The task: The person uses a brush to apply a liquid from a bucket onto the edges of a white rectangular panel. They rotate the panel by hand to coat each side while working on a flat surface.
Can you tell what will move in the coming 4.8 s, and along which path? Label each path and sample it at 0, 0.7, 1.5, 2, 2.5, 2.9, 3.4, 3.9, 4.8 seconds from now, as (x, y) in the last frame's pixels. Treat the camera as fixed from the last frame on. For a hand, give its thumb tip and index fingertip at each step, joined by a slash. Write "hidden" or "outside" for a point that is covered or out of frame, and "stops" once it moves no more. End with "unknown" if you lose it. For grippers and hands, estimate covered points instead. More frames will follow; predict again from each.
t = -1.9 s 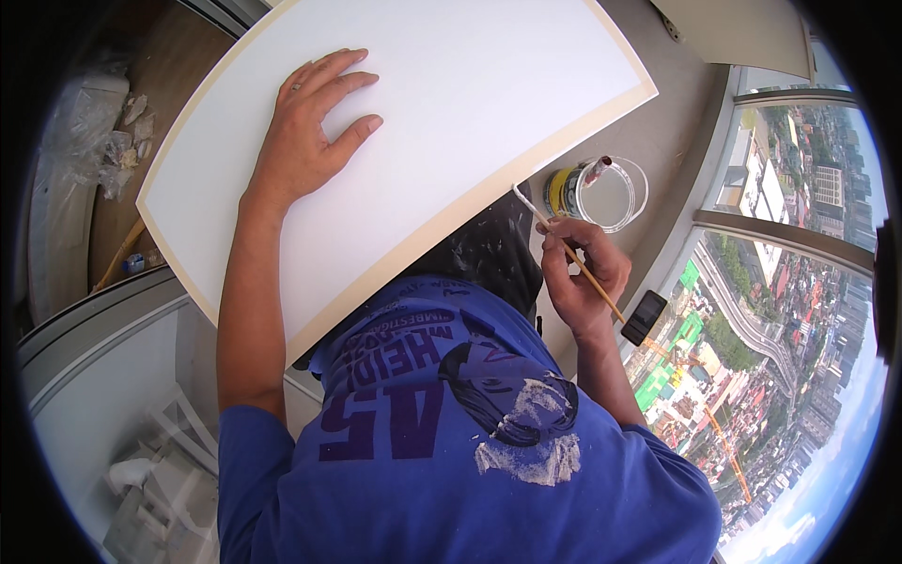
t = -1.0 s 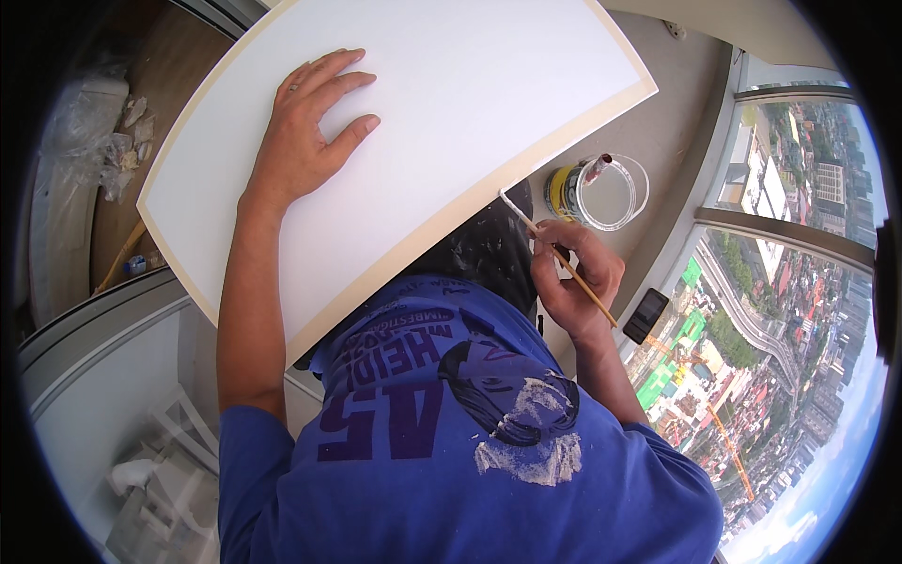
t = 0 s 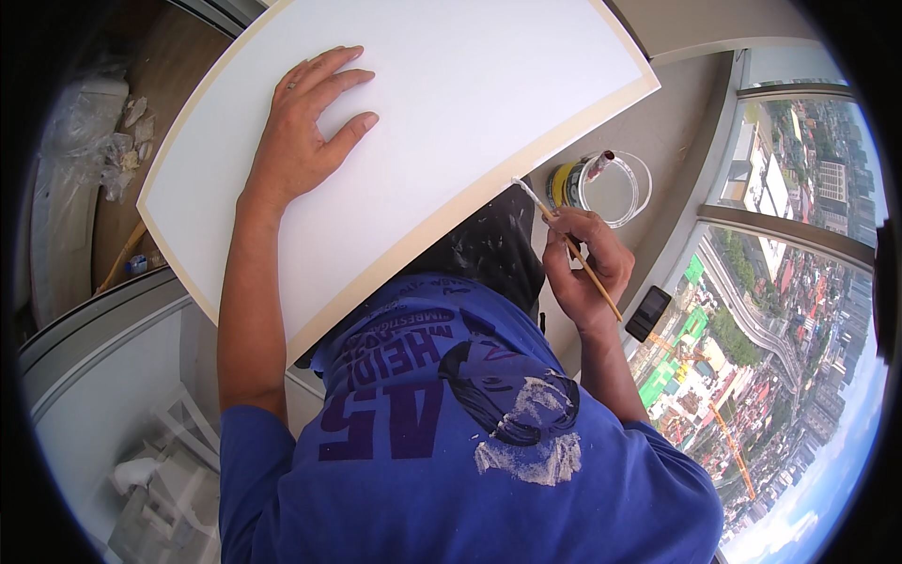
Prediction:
thin wooden paintbrush: (569, 245) (570, 244) (577, 242) (575, 240) (575, 240) (589, 226) (582, 239) stops
right hand: (554, 238)/(555, 225) (554, 238)/(555, 225) (562, 234)/(564, 221) (559, 233)/(561, 220) (559, 232)/(561, 220) (569, 216)/(573, 205) (563, 224)/(565, 216) (571, 218)/(572, 210) (567, 225)/(569, 215)

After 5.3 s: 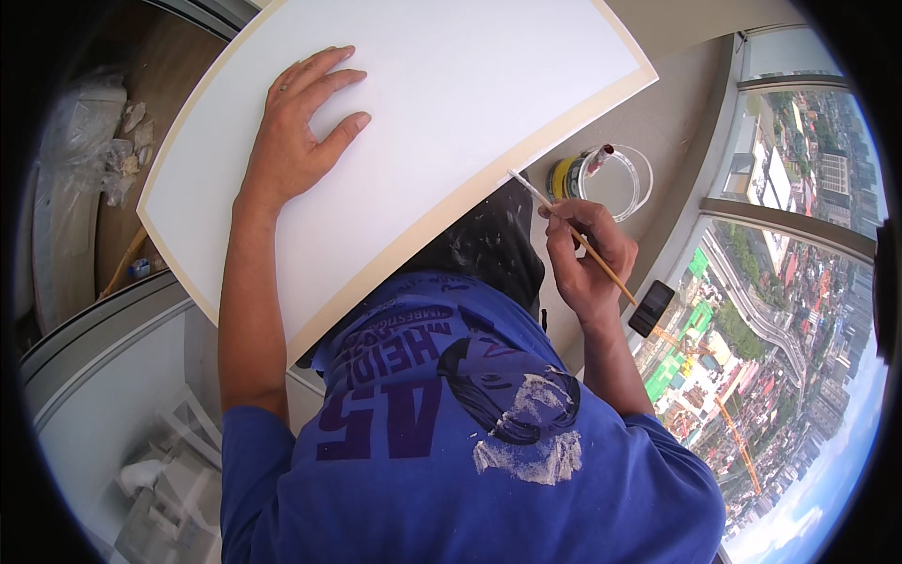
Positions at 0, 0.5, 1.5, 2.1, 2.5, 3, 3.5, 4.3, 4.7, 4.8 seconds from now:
thin wooden paintbrush: (575, 234) (573, 237) (580, 231) (586, 224) (572, 240) (609, 218) (603, 193) (600, 190) (625, 208) (621, 219)
white rectangular panel with taped edges: hidden (386, 127) hidden (384, 127) (384, 127) (386, 127) (397, 112) stops
right hand: (557, 223)/(558, 215) (558, 224)/(560, 212) (563, 222)/(564, 208) (568, 212)/(571, 203) (553, 225)/(554, 215) (599, 204)/(600, 197) (603, 179)/(600, 179) (596, 172)/(594, 175) (628, 203)/(624, 198) (620, 215)/(616, 210)

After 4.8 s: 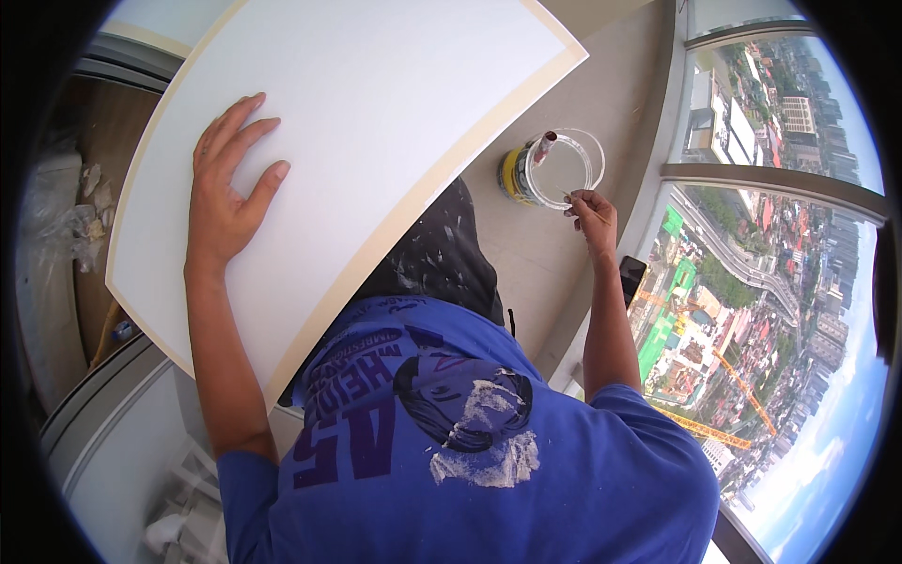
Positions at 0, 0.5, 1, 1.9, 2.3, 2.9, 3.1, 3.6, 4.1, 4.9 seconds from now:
thin wooden paintbrush: (576, 202) (552, 169) (551, 176) (568, 216) (572, 211) (540, 234) (516, 243) (519, 236) (524, 227) (531, 219)
white rectangular panel with taped edges: (321, 147) (318, 150) (321, 152) (315, 158) stops
right hand: (575, 198)/(570, 193) (548, 162)/(547, 161) (538, 161)/(544, 167) (563, 211)/(563, 208) (567, 209)/(568, 207) (523, 233)/(529, 222) (499, 241)/(501, 229) (497, 235)/(499, 226) (503, 223)/(507, 216) (508, 215)/(512, 207)

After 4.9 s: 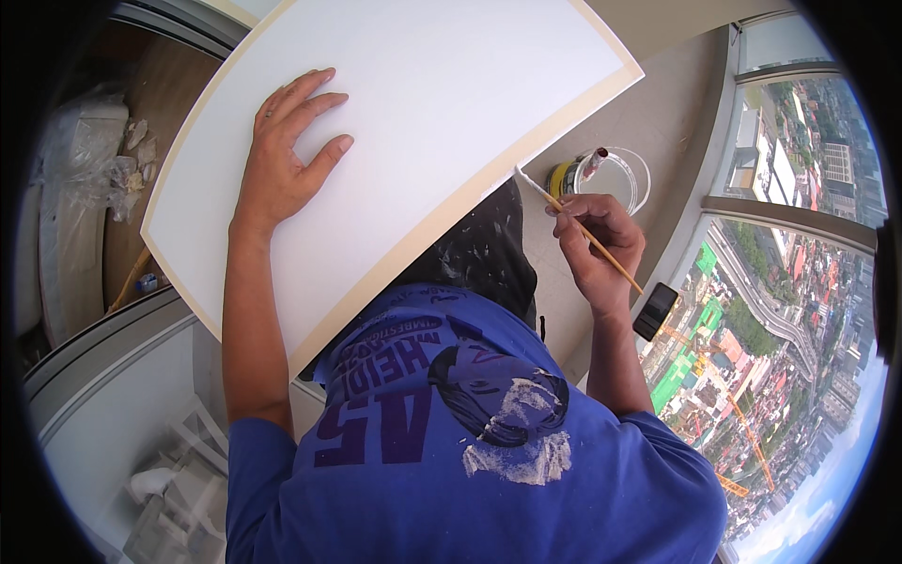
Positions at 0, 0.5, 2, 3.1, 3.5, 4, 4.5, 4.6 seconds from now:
thin wooden paintbrush: (579, 227) (568, 235) (518, 248) (496, 263) (488, 274) (500, 295) (622, 215) (633, 207)
white rectangular panel with taped edges: (374, 137) (373, 137) (389, 114) (371, 128) (366, 130) (360, 133) (382, 129) (386, 130)
right hand: (558, 220)/(563, 213) (547, 227)/(551, 221) (500, 247)/(524, 169) (479, 265)/(498, 178) (469, 280)/(488, 187) (495, 305)/(473, 213) (643, 224)/(636, 203) (649, 215)/(644, 202)

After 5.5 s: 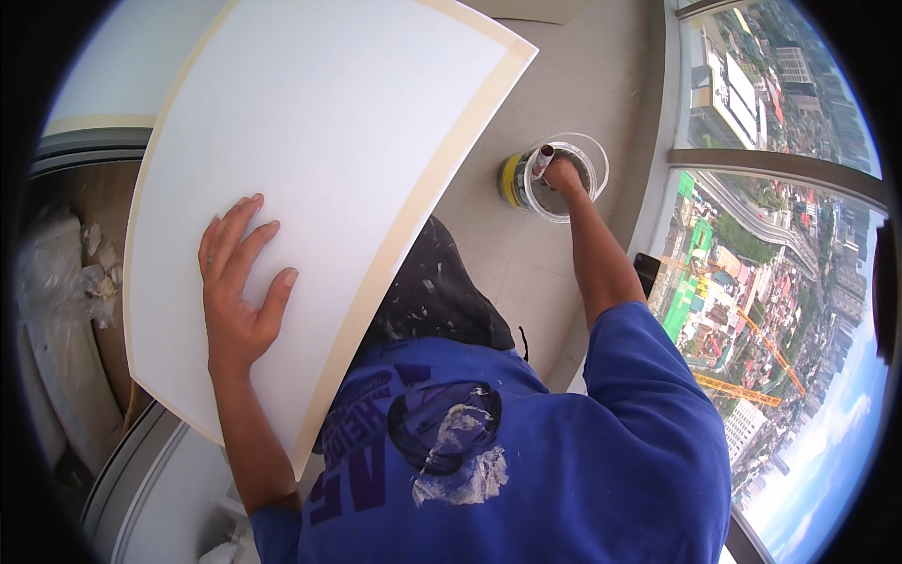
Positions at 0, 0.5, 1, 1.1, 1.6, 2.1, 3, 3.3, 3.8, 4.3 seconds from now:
thin wooden paintbrush: (589, 197) (588, 191) (622, 232) (622, 222) (481, 354) (459, 362) (455, 361) (463, 349) (455, 356) (445, 369)
white rectangular panel with taped edges: (303, 197) (301, 201) (277, 258) (271, 267) (265, 289) (262, 290) (257, 291) (255, 290) hidden hidden
right hand: (539, 164)/(547, 171) (593, 185)/(587, 182) (615, 220)/(610, 216) (620, 219)/(614, 212) (458, 350)/(458, 342) (437, 354)/(432, 351) (433, 353)/(426, 349) (440, 340)/(435, 336) (429, 346)/(424, 344) (427, 358)/(416, 357)

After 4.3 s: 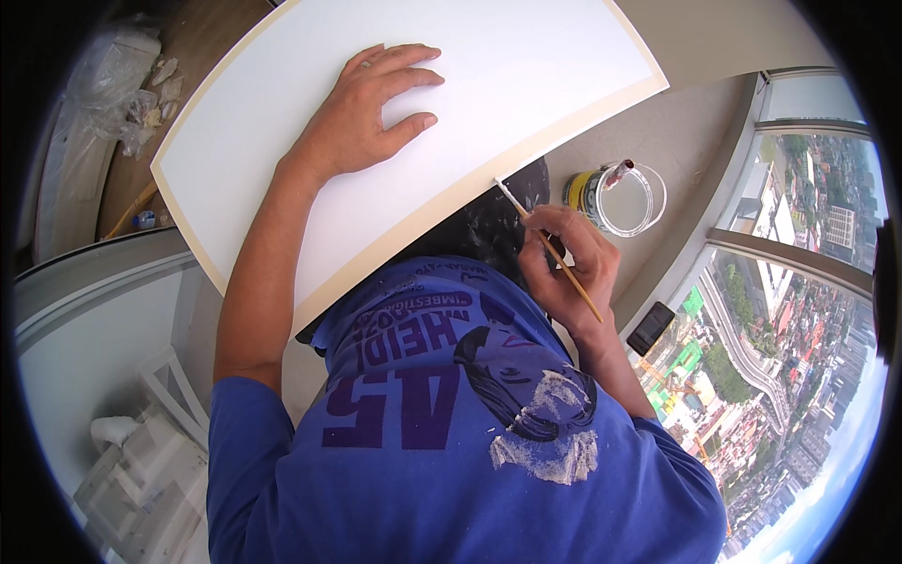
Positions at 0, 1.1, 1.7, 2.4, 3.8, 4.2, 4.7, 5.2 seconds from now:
thin wooden paintbrush: (550, 247) (567, 238) (568, 234) (567, 233) (567, 235) (565, 242) (567, 236) (559, 237)
right hand: (534, 236)/(534, 223) (553, 224)/(550, 210) (556, 224)/(553, 208) (554, 226)/(551, 210) (554, 224)/(552, 208) (551, 230)/(549, 215) (553, 226)/(551, 211) (543, 232)/(541, 214)

